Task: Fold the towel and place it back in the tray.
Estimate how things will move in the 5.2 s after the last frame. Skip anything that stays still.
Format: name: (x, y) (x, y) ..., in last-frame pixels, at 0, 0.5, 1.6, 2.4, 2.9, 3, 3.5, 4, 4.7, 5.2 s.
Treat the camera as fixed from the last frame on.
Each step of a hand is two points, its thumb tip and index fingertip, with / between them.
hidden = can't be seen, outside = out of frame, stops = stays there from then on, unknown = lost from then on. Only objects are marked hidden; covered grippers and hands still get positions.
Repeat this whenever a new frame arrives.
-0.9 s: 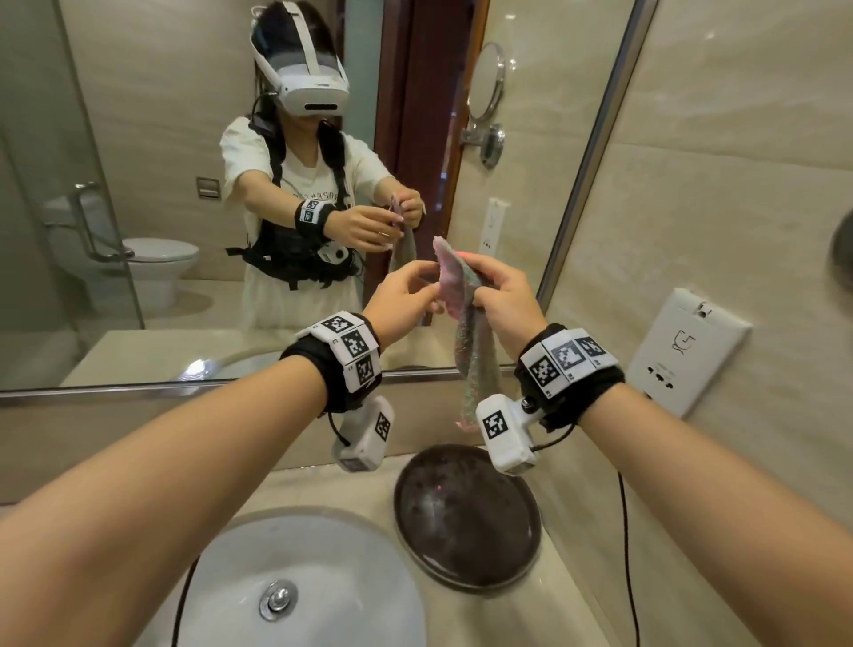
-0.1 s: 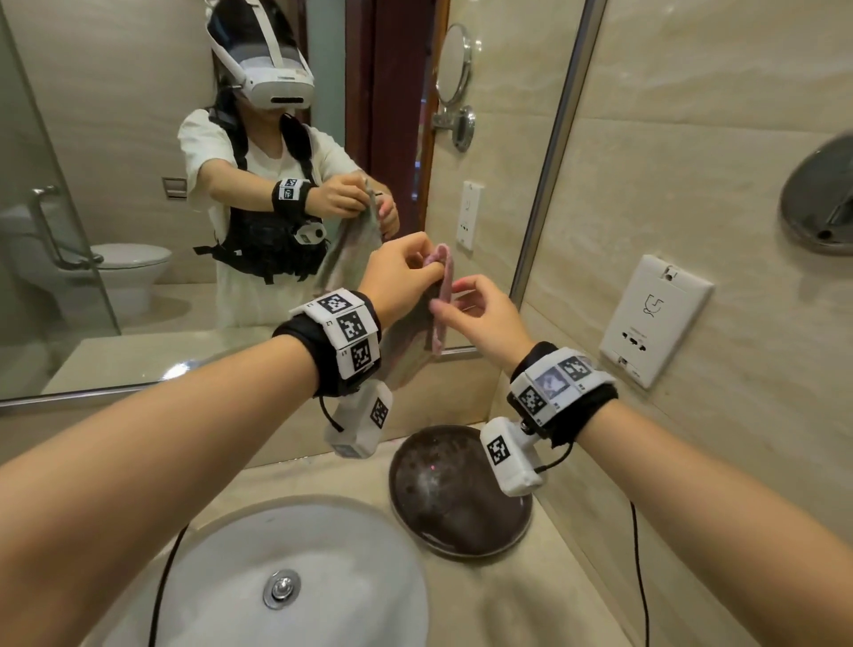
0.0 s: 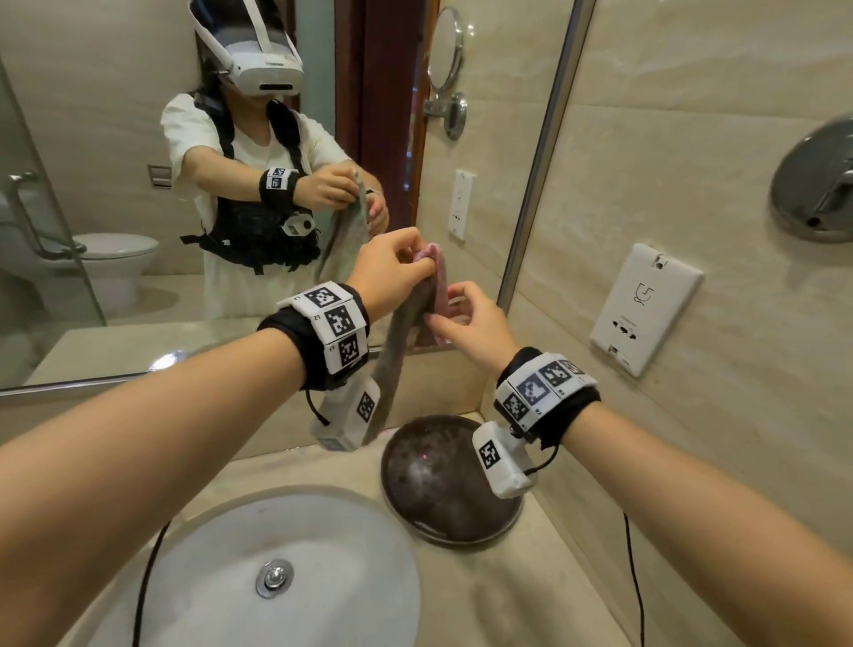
pink and green striped towel: (407, 327) (475, 399) (486, 457) (481, 467) (509, 469) (511, 463) (495, 473) (475, 527) (465, 526) (465, 525)
left hand: (431, 260)/(421, 270) (456, 341)/(464, 336) (469, 414)/(479, 408) (469, 421)/(490, 409) (467, 427)/(479, 436) (469, 424)/(470, 425) (472, 468)/(464, 459) (443, 531)/(451, 506) (442, 499)/(437, 486) (444, 500)/(447, 491)
right hand: (425, 313)/(437, 299) (544, 359)/(530, 353) (522, 404)/(528, 409) (478, 430)/(498, 427) (522, 413)/(523, 410) (532, 415)/(534, 413) (530, 478)/(527, 473) (507, 539)/(511, 530) (490, 507)/(489, 497) (491, 504)/(484, 484)

